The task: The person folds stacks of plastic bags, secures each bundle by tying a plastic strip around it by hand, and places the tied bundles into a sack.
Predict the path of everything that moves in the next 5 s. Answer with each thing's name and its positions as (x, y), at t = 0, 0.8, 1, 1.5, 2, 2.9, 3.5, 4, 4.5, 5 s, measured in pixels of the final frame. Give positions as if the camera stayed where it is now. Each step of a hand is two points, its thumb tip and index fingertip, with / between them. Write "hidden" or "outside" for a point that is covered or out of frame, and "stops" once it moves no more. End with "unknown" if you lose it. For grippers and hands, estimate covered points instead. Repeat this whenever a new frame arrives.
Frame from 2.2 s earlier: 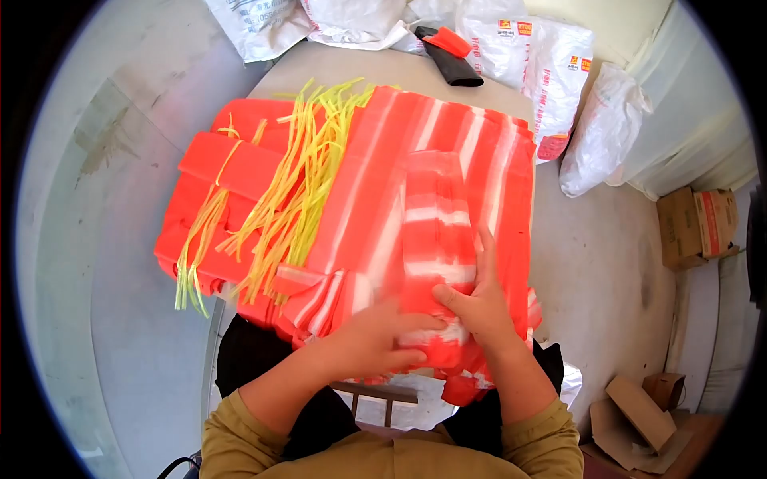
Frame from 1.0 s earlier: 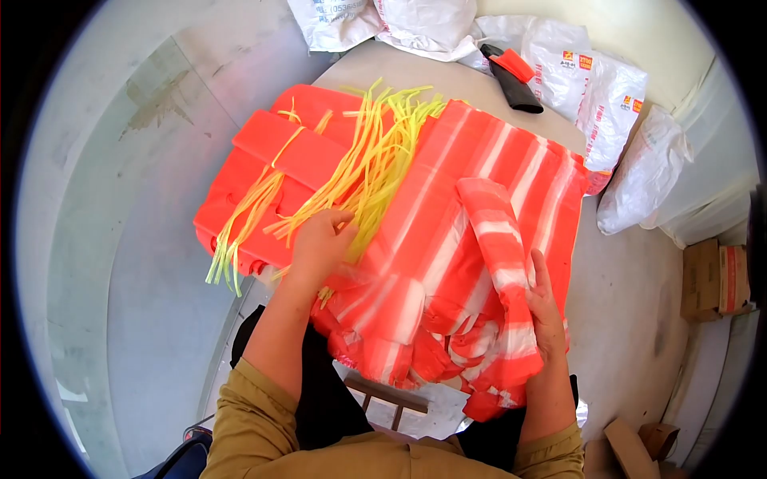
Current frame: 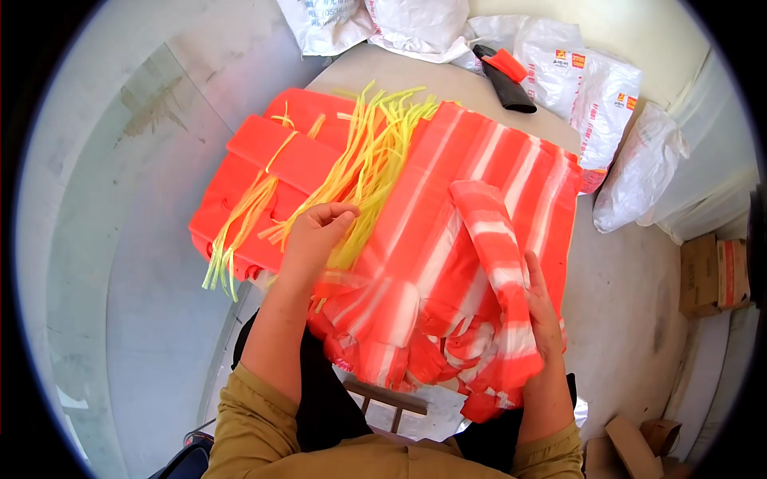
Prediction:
folded bundle of red-and-white striped plastic bags: (500, 278) (469, 284) (474, 283) (491, 278) (491, 278) (491, 278) (491, 278) (491, 278) (491, 278) (502, 293)
yellow plastic tying strip: (357, 206) (420, 224) (412, 244) (502, 279) (506, 274) (477, 299) (479, 294) (475, 278) stops
left hand: (346, 215)/(355, 210) (453, 286)/(451, 256) (455, 293)/(440, 250) (420, 262)/(424, 231) (422, 270)/(431, 263) (461, 293)/(477, 288) (465, 296)/(477, 286) (456, 273)/(455, 263) (441, 271)/(426, 269) (459, 285)/(446, 287)
right hand: (516, 285)/(522, 252) (492, 306)/(500, 267) (509, 300)/(510, 279) (533, 285)/(532, 286) (526, 280)/(522, 269) (478, 295)/(481, 287) (492, 294)/(485, 286) (501, 282)/(498, 273) (512, 281)/(506, 288) (486, 291)/(489, 298)

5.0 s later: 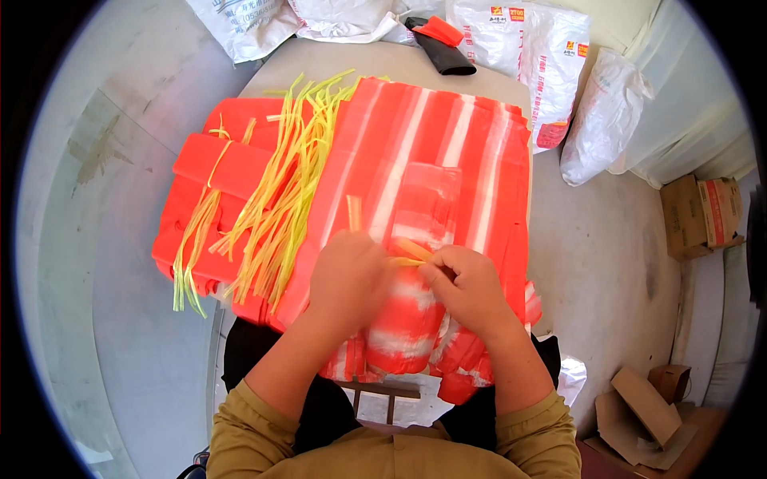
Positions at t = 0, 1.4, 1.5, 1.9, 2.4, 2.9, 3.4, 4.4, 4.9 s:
yellow plastic tying strip: (407, 260) (419, 259) (419, 259) (416, 266) (417, 272) (414, 271) (414, 278) (414, 250) (417, 253)
left hand: (394, 266)/(378, 270) (413, 279)/(405, 273) (414, 282)/(407, 276) (412, 273)/(404, 271) (408, 268)/(402, 267) (388, 253)/(381, 255) (398, 286)/(391, 271) (410, 279)/(400, 251) (416, 299)/(398, 253)
right hand: (426, 267)/(433, 274) (419, 273)/(411, 256) (419, 275)/(411, 257) (425, 272)/(416, 258) (420, 281)/(416, 270) (434, 288)/(427, 280) (439, 277)/(444, 230) (444, 261)/(459, 228) (448, 257)/(465, 224)

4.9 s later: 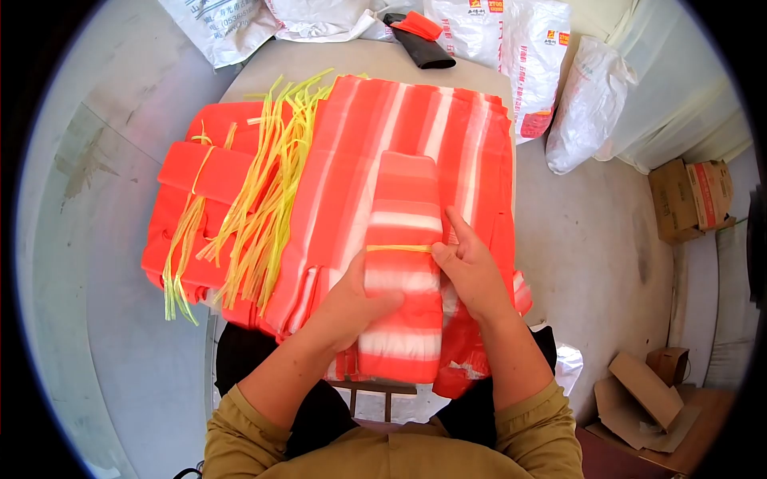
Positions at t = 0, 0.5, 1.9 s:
folded bundle of red-and-white striped plastic bags: (403, 263) (402, 257) (434, 251)
yellow plastic tying strip: (400, 248) (402, 245) (436, 228)
left hand: (401, 294)/(381, 249) (397, 288)/(381, 244) (415, 322)/(405, 267)
right hand: (431, 250)/(448, 216) (427, 255)/(440, 214) (448, 280)/(451, 230)

